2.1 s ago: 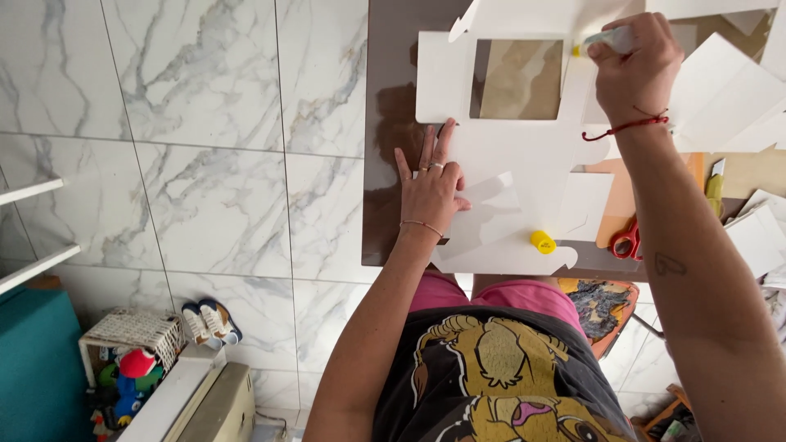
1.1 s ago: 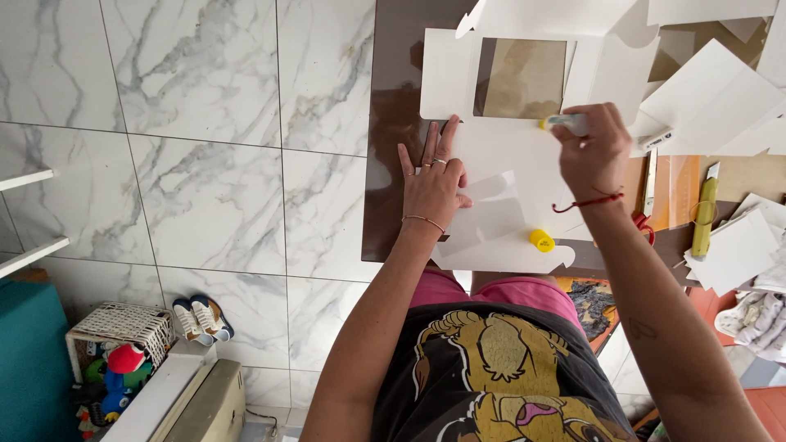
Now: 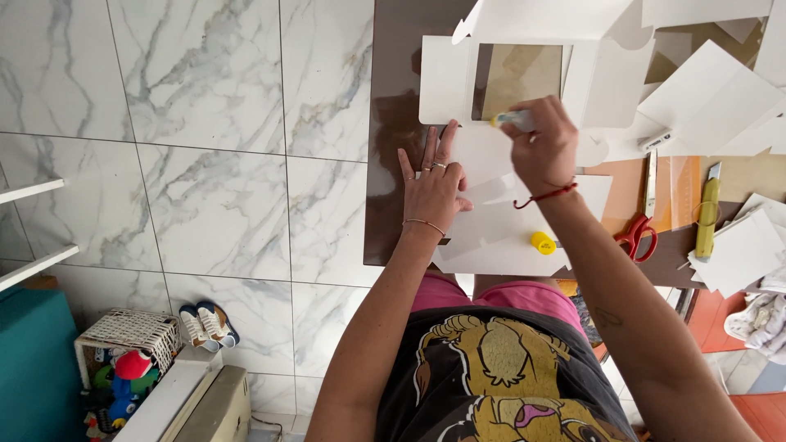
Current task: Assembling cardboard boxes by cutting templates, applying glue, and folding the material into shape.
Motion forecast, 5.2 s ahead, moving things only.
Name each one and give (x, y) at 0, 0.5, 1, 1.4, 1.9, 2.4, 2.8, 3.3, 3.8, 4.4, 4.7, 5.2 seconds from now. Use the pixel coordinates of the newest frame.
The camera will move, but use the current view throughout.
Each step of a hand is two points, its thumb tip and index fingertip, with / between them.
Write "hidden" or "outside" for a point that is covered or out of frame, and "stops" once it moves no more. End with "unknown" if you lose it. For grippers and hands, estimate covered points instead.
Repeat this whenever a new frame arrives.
small glue bottle with yellow tip: (516, 119) (490, 61) (574, 26) (700, 97) (755, 198) (737, 199) stops
clear plastic sheet: (486, 212) (489, 215) (483, 214) (484, 210) (478, 197) (525, 134) (510, 89) stops
left hand: (468, 205)/(457, 187) (472, 206)/(453, 189) (471, 203)/(453, 188) (472, 206)/(458, 191) (481, 188)/(470, 181) (551, 119)/(547, 101) (455, 112)/(460, 105) (465, 115)/(473, 82) (469, 117)/(479, 81) (469, 111)/(481, 84) (468, 113)/(481, 86) (476, 93)/(500, 71)
right hand: (502, 120)/(513, 113) (486, 67)/(490, 56) (567, 31)/(575, 19) (685, 108)/(724, 104) (758, 202)/outside (602, 147)/(623, 115) (582, 73)/(593, 60) (579, 65)/(594, 55) (577, 69)/(602, 55) (553, 103)/(570, 75) (551, 100)/(570, 75) (563, 93)/(556, 70)

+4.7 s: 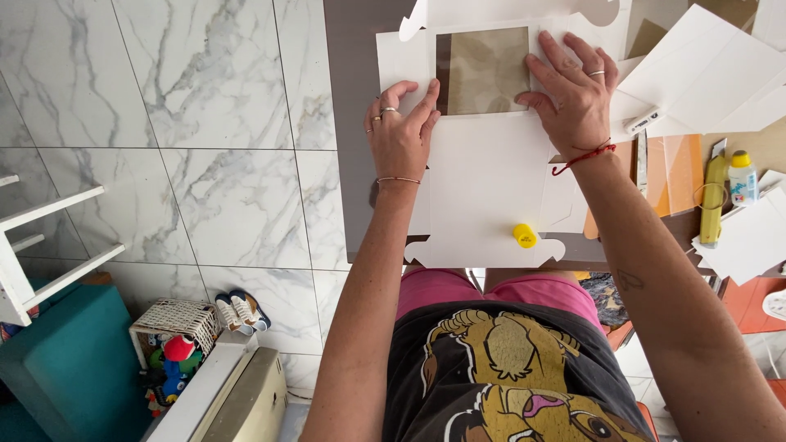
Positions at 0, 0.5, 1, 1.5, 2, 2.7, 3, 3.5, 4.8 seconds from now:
yellow glue cap: (524, 235) (524, 235) (524, 235) (524, 235) (524, 235) (524, 235) (524, 235) (524, 235) (598, 203)
left hand: (431, 110)/(436, 84) (429, 93)/(449, 70) (467, 70)/(479, 29) (478, 72)/(472, 23) (482, 75)/(475, 25) (442, 110)/(446, 49) (443, 109)/(445, 48) (420, 95)/(445, 46) (440, 121)/(434, 84)
right hand: (516, 91)/(532, 63) (523, 84)/(509, 63) (483, 72)/(482, 34) (483, 70)/(514, 17) (485, 75)/(512, 23) (483, 107)/(518, 25) (479, 116)/(519, 25) (523, 113)/(554, 25) (589, 209)/(602, 193)

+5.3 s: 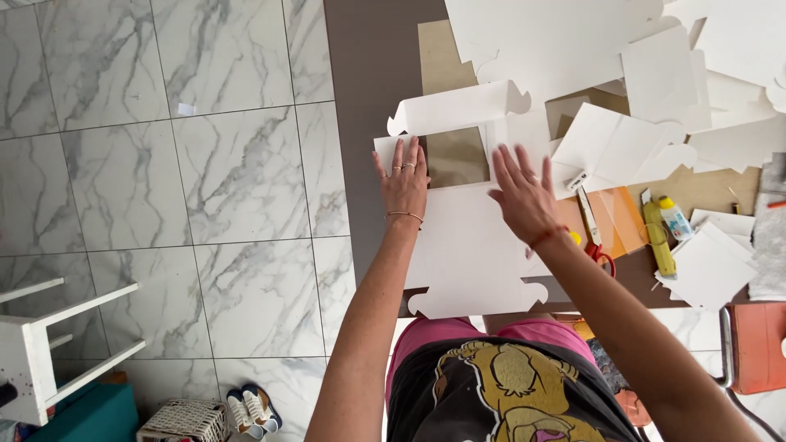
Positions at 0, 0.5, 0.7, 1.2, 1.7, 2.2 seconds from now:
left hand: (427, 179)/(420, 149) (424, 180)/(415, 146) (423, 182)/(415, 147) (436, 170)/(441, 140) (428, 169)/(436, 137) (418, 169)/(425, 136)
right hand: (490, 191)/(494, 151) (468, 165)/(478, 127) (470, 162)/(476, 128) (449, 170)/(433, 129) (477, 159)/(462, 121) (477, 167)/(484, 123)

